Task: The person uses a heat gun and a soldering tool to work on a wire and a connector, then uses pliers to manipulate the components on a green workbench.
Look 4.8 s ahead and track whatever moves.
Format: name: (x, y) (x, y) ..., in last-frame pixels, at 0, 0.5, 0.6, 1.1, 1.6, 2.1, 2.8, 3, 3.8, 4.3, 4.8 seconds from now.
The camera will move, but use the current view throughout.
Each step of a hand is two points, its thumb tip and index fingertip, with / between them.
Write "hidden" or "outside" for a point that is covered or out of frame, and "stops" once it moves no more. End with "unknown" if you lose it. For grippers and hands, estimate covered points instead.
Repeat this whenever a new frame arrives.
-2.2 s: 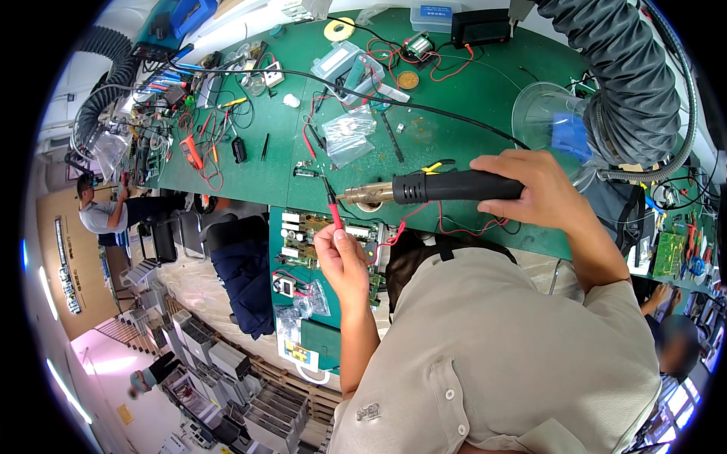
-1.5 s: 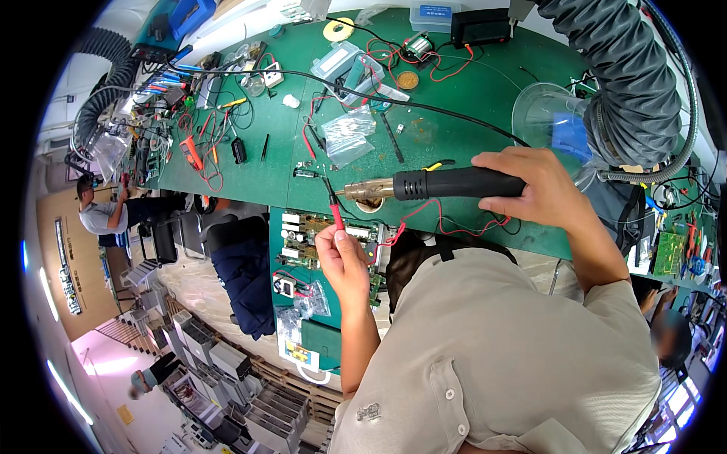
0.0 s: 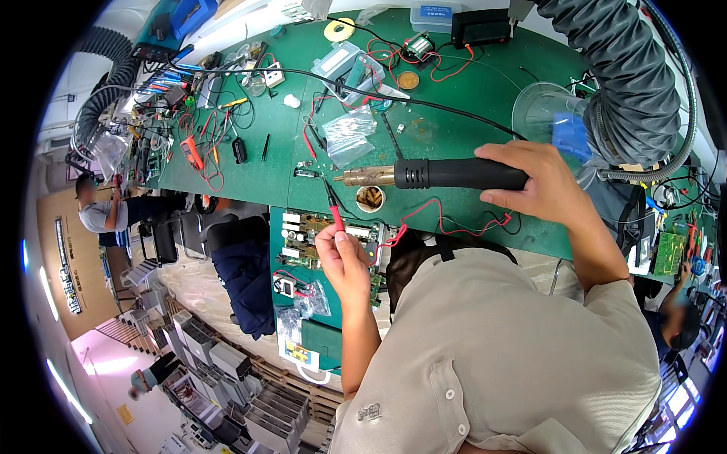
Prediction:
black hot air gun: (438, 173) (437, 187) (436, 188) (435, 190) (435, 191) (435, 190) (437, 187) (437, 184) (439, 173) (438, 179) (437, 189)
right hand: (492, 196)/(484, 152) (493, 208)/(481, 164) (492, 209)/(481, 165) (491, 210)/(479, 167) (491, 210)/(479, 166) (491, 210)/(479, 166) (492, 208)/(481, 164) (494, 206)/(482, 161) (495, 197)/(486, 152) (494, 200)/(484, 157) (491, 210)/(479, 167)

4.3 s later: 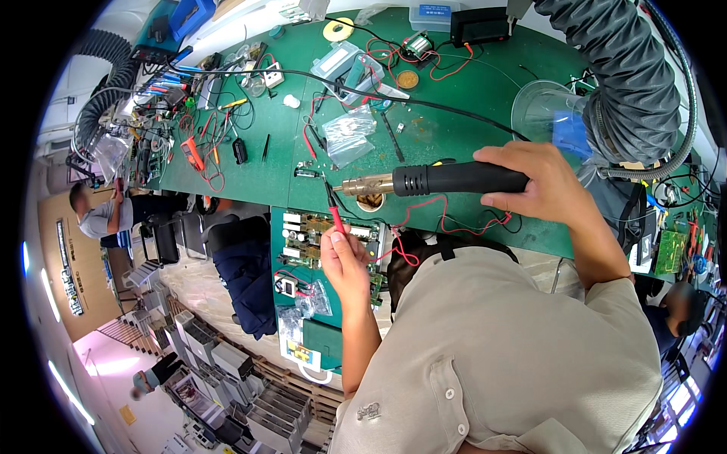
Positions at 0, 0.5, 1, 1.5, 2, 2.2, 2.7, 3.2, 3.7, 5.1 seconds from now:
black hot air gun: (437, 178) (436, 188) (436, 187) (437, 181) (438, 173) (438, 172) (439, 173) (436, 188) (434, 189) (418, 190)
right hand: (493, 199)/(483, 156) (491, 209)/(478, 166) (491, 208)/(478, 163) (493, 203)/(482, 160) (492, 196)/(484, 153) (492, 196)/(484, 153) (493, 197)/(485, 154) (491, 209)/(479, 165) (489, 210)/(477, 166) (474, 211)/(465, 167)

